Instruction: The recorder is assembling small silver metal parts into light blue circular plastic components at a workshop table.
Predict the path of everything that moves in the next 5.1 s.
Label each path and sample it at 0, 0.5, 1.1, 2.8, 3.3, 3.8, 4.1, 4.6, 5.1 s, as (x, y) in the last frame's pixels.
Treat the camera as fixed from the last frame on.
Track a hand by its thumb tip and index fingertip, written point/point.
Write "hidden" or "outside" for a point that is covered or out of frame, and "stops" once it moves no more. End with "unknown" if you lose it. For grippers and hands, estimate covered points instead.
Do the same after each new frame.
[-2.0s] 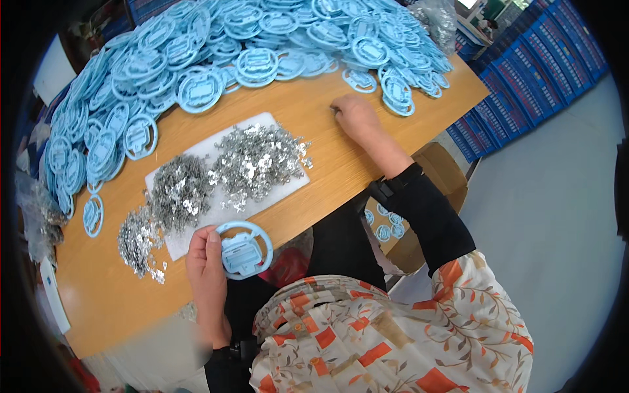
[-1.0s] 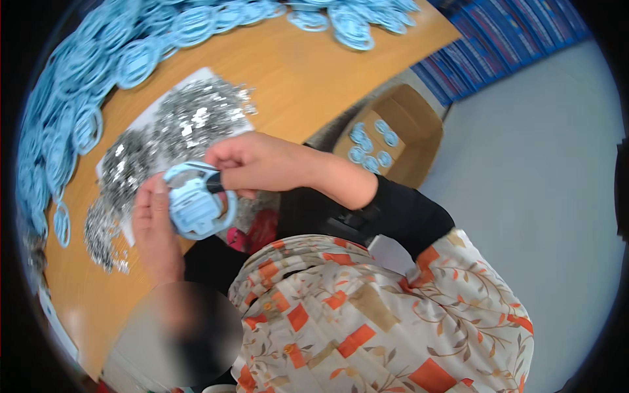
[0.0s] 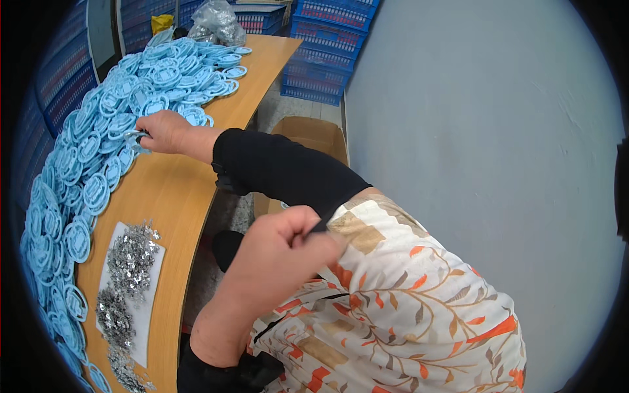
light blue plastic ring component: (136, 140) (144, 139) (216, 34) hidden (152, 161) (170, 113) (184, 82) (204, 77) (179, 119)
left hand: (333, 240)/(315, 251) (358, 202)/(371, 188) (334, 280)/(318, 278) (265, 183)/(274, 192) (286, 170)/(284, 168) (284, 226)/(286, 222) (299, 235)/(295, 233) (305, 248)/(300, 245) (339, 289)/(320, 288)
right hand: (143, 141)/(143, 134) (153, 139)/(154, 132) (222, 40)/(227, 35) (169, 141)/(169, 136) (169, 159)/(167, 157) (179, 113)/(180, 111) (192, 85)/(195, 77) (210, 77)/(215, 72) (188, 117)/(190, 113)

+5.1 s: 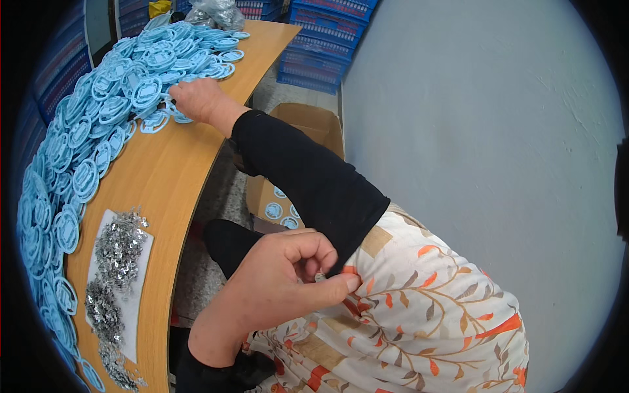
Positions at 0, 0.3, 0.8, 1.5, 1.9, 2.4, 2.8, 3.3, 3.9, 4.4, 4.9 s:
light blue plastic ring component: (171, 102) (181, 87) (198, 63) (159, 147) (154, 184) stops
thin metal pick tool: hidden hidden hidden (164, 116) (161, 153) (116, 192) (119, 179) stops
left hand: (338, 283)/(317, 282) (309, 179)/(296, 186) (339, 250)/(339, 240) (232, 291)/(236, 286) (218, 309)/(219, 303) (223, 307)/(224, 302) (225, 309)/(227, 304) (291, 273)/(293, 267) (331, 249)/(323, 260) (308, 248)/(308, 244) (285, 200)/(275, 203)
right hand: (181, 100)/(182, 96) (170, 111)/(171, 108) (208, 60)/(211, 57) (171, 130)/(173, 136) (170, 154)/(171, 152) (126, 183)/(125, 184) (209, 249)/(212, 258) (215, 232)/(216, 225) stops

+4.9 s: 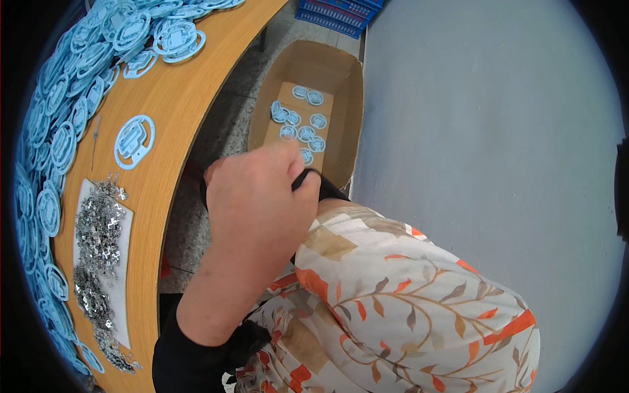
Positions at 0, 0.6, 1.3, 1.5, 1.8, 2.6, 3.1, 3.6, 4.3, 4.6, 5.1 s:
left hand: (301, 183)/(288, 191) (275, 219)/(268, 205) (320, 236)/(297, 252) (327, 285)/(320, 278) (318, 266)/(310, 274) (261, 193)/(270, 214) (264, 200)/(273, 213) (278, 226)/(285, 232) (253, 208)/(255, 209) (258, 207)/(263, 207) (270, 217)/(273, 212)
right hand: (207, 181)/(212, 178) (245, 121)/(256, 131) (252, 56)/(253, 61) (280, 36)/(275, 42) (282, 40)/(274, 49) (236, 93)/(227, 105) (244, 90)/(233, 98) (242, 77)/(224, 80) (207, 163)/(212, 158) (217, 164)/(222, 162) (229, 130)/(223, 139)

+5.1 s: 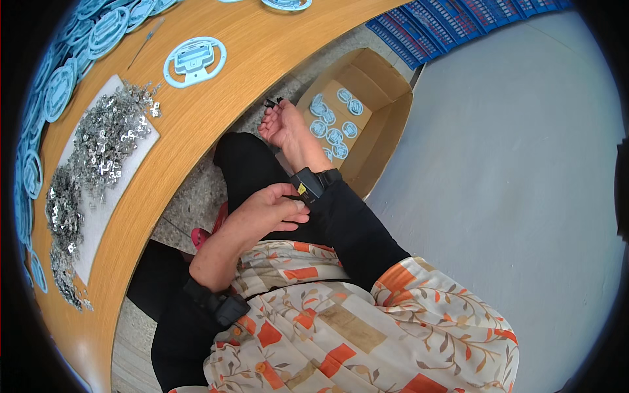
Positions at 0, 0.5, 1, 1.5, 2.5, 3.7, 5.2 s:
left hand: (302, 204)/(303, 199) (264, 210)/(269, 205) (281, 190)/(284, 178) (278, 176)/(277, 175) (354, 259)/(359, 259) (376, 269)/(372, 277) (354, 213)/(341, 226)
right hand: (281, 100)/(272, 106) (297, 98)/(289, 102) (305, 95)/(296, 94) (287, 87)/(280, 86) (354, 65)/(342, 62) (356, 48)/(344, 52) (353, 60)/(343, 58)

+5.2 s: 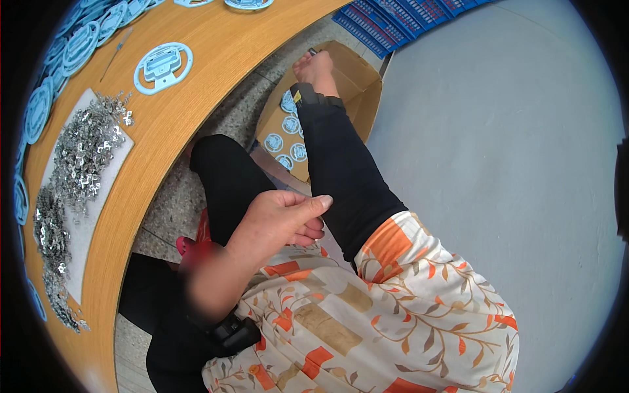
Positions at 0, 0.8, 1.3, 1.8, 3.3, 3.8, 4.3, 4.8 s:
left hand: (330, 200)/(319, 215) (265, 255)/(272, 238) (136, 281)/(135, 283) (210, 284)/(209, 272) (470, 214)/(489, 257) (337, 233)/(350, 249) (299, 228)/(275, 252) (152, 226)/(134, 259)
right hand: (320, 53)/(310, 52) (267, 64)/(262, 73) (174, 90)/(171, 78) (139, 37)/(137, 33) (189, 32)/(190, 29) outside outside outside

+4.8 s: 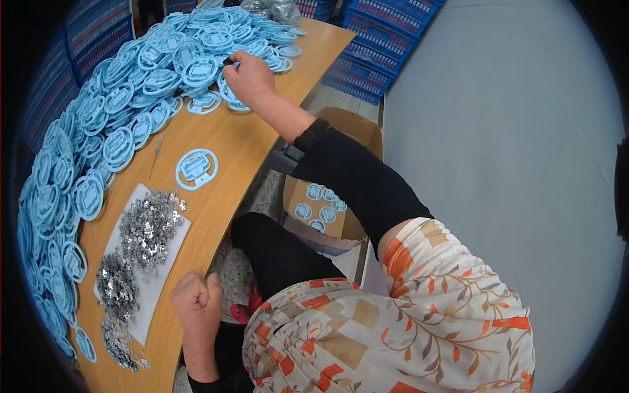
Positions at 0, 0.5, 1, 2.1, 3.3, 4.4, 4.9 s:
light blue plastic ring component: hidden hidden hidden hidden (139, 120) (179, 305) (178, 308)
left hand: (214, 278)/(201, 301) (175, 308)/(176, 334) (175, 312)/(178, 337) (180, 310)/(181, 335) (189, 309)/(190, 320) (153, 306)/(158, 299) (154, 308)/(156, 297)
right hand: (231, 68)/(234, 62) (197, 119)/(198, 114) (154, 159)/(152, 151) (198, 94)/(199, 93) (160, 107)/(154, 109) (207, 172)/(193, 158) (180, 184)/(168, 178)

